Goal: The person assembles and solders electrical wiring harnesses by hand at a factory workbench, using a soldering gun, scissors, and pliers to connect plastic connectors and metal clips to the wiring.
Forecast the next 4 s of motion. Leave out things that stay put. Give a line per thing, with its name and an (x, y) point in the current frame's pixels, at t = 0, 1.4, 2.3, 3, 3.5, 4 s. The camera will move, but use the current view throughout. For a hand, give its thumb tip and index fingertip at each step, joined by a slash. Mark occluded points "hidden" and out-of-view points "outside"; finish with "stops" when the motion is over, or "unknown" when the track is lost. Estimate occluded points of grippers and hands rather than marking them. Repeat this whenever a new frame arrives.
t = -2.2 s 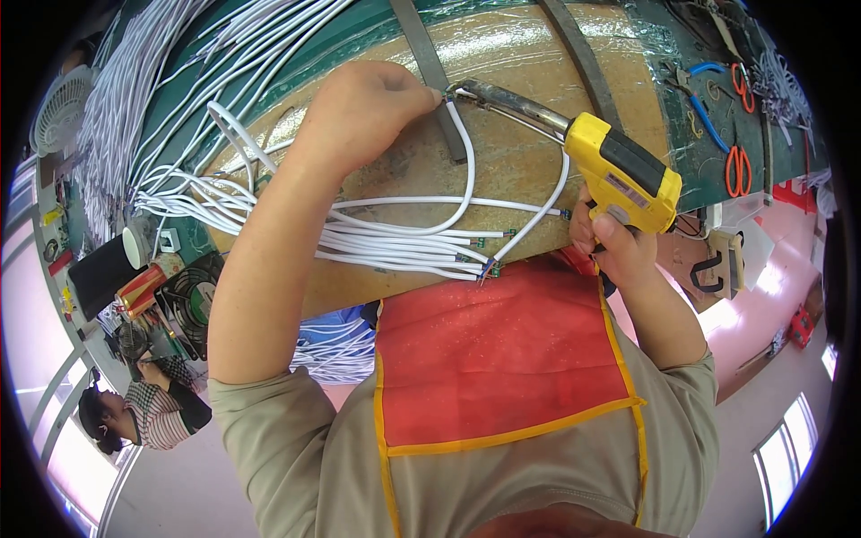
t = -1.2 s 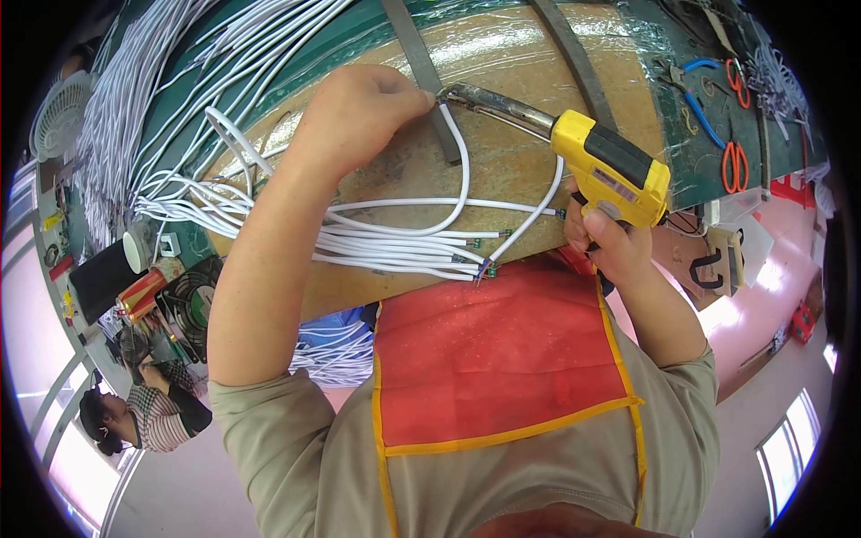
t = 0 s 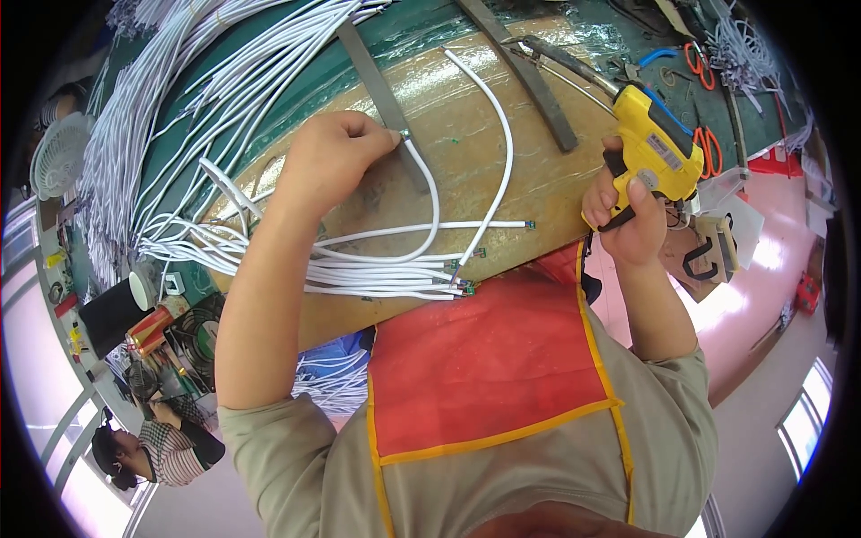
yellow soldering gun: (651, 137) (640, 130) (619, 58) stops
long white cable harness with green connector: (405, 136) (400, 133) (410, 187) (479, 90) (592, 78) (528, 161)
left hand: (392, 137)/(380, 151) (413, 96)/(383, 92) (362, 142)/(347, 134) (306, 285)/(298, 257) (118, 183)/(111, 136) (76, 98)/(75, 87)
right hand: (638, 179)/(602, 138) (627, 169)/(604, 132) (619, 106)/(614, 94) outside/(456, 25) outside (588, 63)/(556, 81)

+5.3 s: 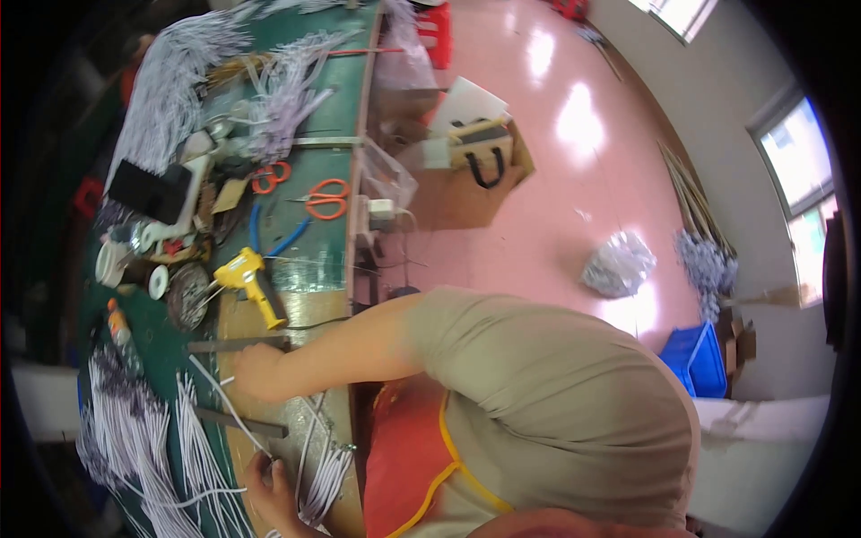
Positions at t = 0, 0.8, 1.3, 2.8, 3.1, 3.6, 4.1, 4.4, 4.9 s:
long white cable harness with green connector: (266, 457) (268, 443) (264, 438) (265, 434) (267, 433) (260, 431) (255, 456) (267, 448) (267, 424)
short white cable: (311, 408) (289, 371) (305, 396) (297, 404) (298, 406) (274, 400) (292, 449) (304, 475) (324, 513)
left hand: (279, 468)/(261, 457) (277, 447)/(270, 446) (273, 444)/(266, 437) (276, 438)/(269, 436) (276, 437)/(271, 435) (267, 440)/(257, 435) (194, 479)/(185, 476) (215, 537)/(202, 531) (289, 452)/(285, 452)
right hand: (258, 385)/(253, 375) (289, 381)/(282, 370) (295, 404)/(293, 398) (282, 413)/(291, 403) (283, 415)/(291, 406) (263, 411)/(266, 401) (189, 470)/(196, 463) (249, 443)/(248, 442) (256, 412)/(255, 407)

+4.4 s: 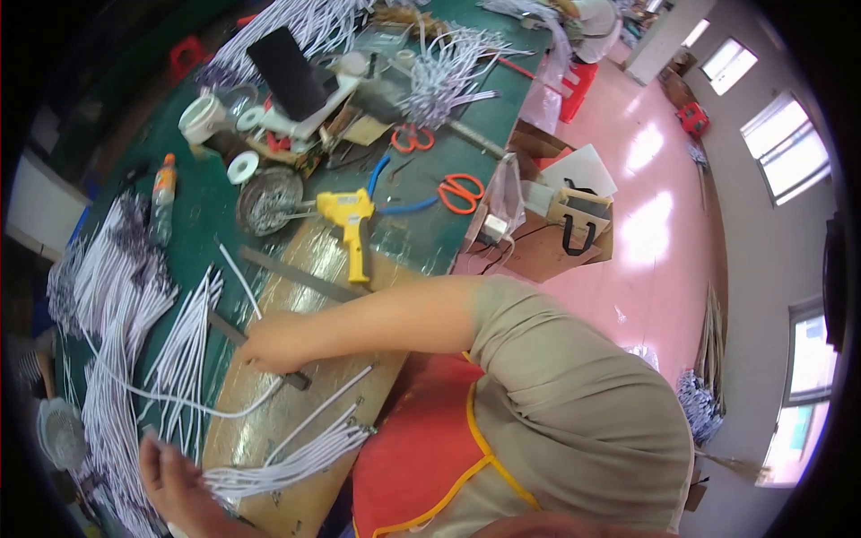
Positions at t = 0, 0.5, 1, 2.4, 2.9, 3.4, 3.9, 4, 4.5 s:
long white cable harness with green connector: (278, 382) (290, 358) (292, 367) stops
short white cable: (286, 424) (283, 464) (278, 464) (273, 457) (273, 455) (272, 452) hidden hidden hidden
left hand: (166, 442)/(154, 427) (294, 394)/(288, 391) (295, 387)/(290, 385) (298, 385)/(291, 378) (300, 385)/(293, 377) (307, 388)/(300, 375) (286, 389)/(280, 380) (282, 386)/(275, 378) (281, 383)/(273, 379)
right hand: (258, 365)/(255, 362) (283, 339)/(282, 333) (287, 355)/(285, 345) (287, 358)/(285, 347) (288, 357)/(288, 346) (290, 355)/(286, 343) (379, 241)/(387, 233) (379, 247)/(387, 241) (367, 245)/(374, 243)

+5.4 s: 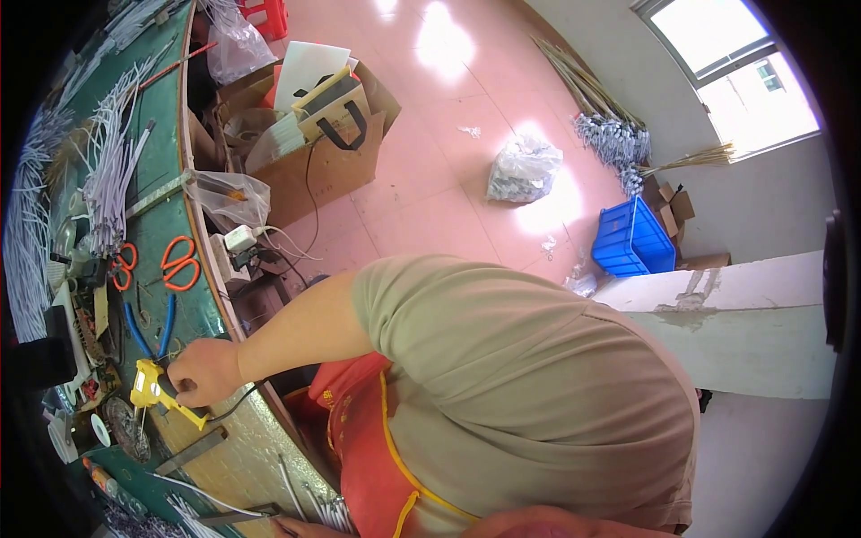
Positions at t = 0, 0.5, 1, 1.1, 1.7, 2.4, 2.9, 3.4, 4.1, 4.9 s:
yellow soldering gun: (151, 386) (151, 386) (157, 380) (157, 378) (157, 366) (246, 447) (258, 439) (259, 431) (259, 439) (257, 443)
long white cable harness with green connector: (264, 515) (270, 513) (275, 502) (275, 501) (271, 504) stops
left hand: (280, 521)/(276, 521) (285, 516)/(280, 518) (291, 508)/(283, 508) stops
right hand: (186, 404)/(190, 390) (188, 397)/(188, 378) (182, 396)/(184, 353) (179, 401)/(182, 354) (179, 382)/(179, 346) (293, 445)/(279, 429) (305, 441)/(283, 418) (308, 432)/(285, 415) (305, 440)/(285, 420) (297, 446)/(288, 419)

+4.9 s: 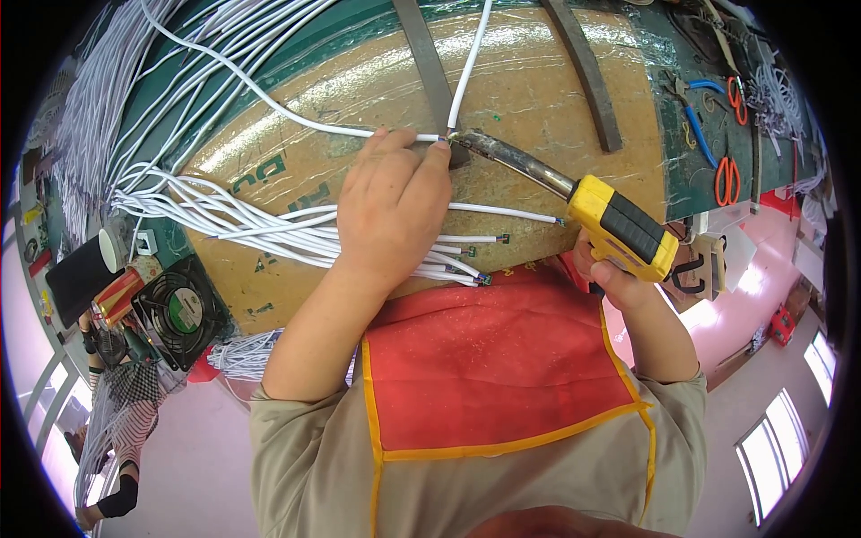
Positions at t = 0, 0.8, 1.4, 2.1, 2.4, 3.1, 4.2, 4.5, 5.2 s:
yellow soldering gun: (613, 222) (614, 220) (619, 220) (632, 215) (642, 208) (651, 157) (611, 216) (641, 234) (645, 249)
long white cable harness with green connector: (448, 136) (448, 136) (449, 136) (445, 136) (441, 131) (497, 40) (441, 143) (453, 146) (434, 132)
short white cable: (309, 223) (310, 223) (310, 222) (306, 221) (292, 220) (440, 209) (353, 324) stops
right hand: (589, 271)/(582, 233) (591, 271)/(585, 234) (591, 273)/(580, 216) (608, 269)/(588, 205) (619, 263)/(598, 196) (612, 248)/(584, 98) (554, 311)/(541, 161) (585, 312)/(581, 210) (602, 302)/(600, 243)

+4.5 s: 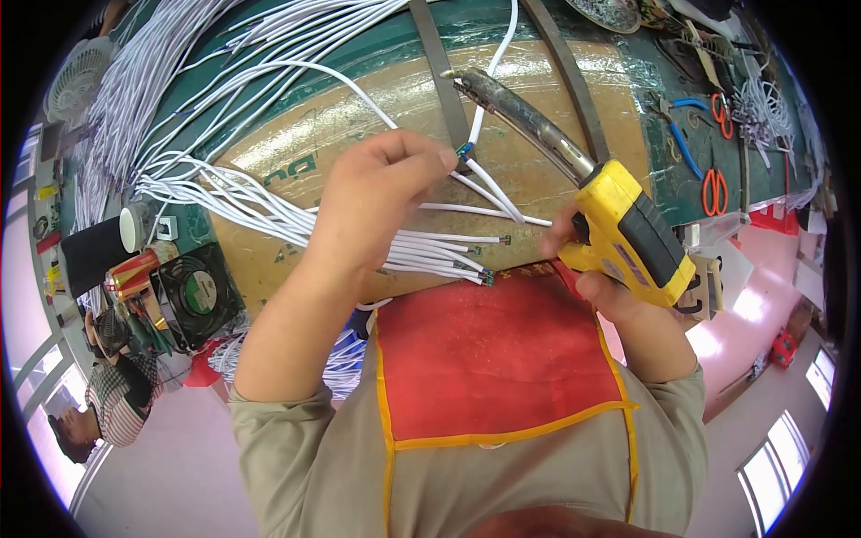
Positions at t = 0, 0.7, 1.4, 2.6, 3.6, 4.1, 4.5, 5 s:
yellow soldering gun: (623, 225) (632, 248) (604, 193) (595, 213) stops
long white cable harness with green connector: (464, 153) (448, 142) (456, 139) stops
left hand: (447, 154)/(447, 159) (434, 148)/(432, 152) (440, 144)/(434, 143) (445, 152)/(445, 146) unknown
right hand: (577, 295)/(571, 209) (595, 298)/(591, 245) (582, 262)/(549, 185) (578, 261)/(567, 224) (579, 257)/(565, 224) stops

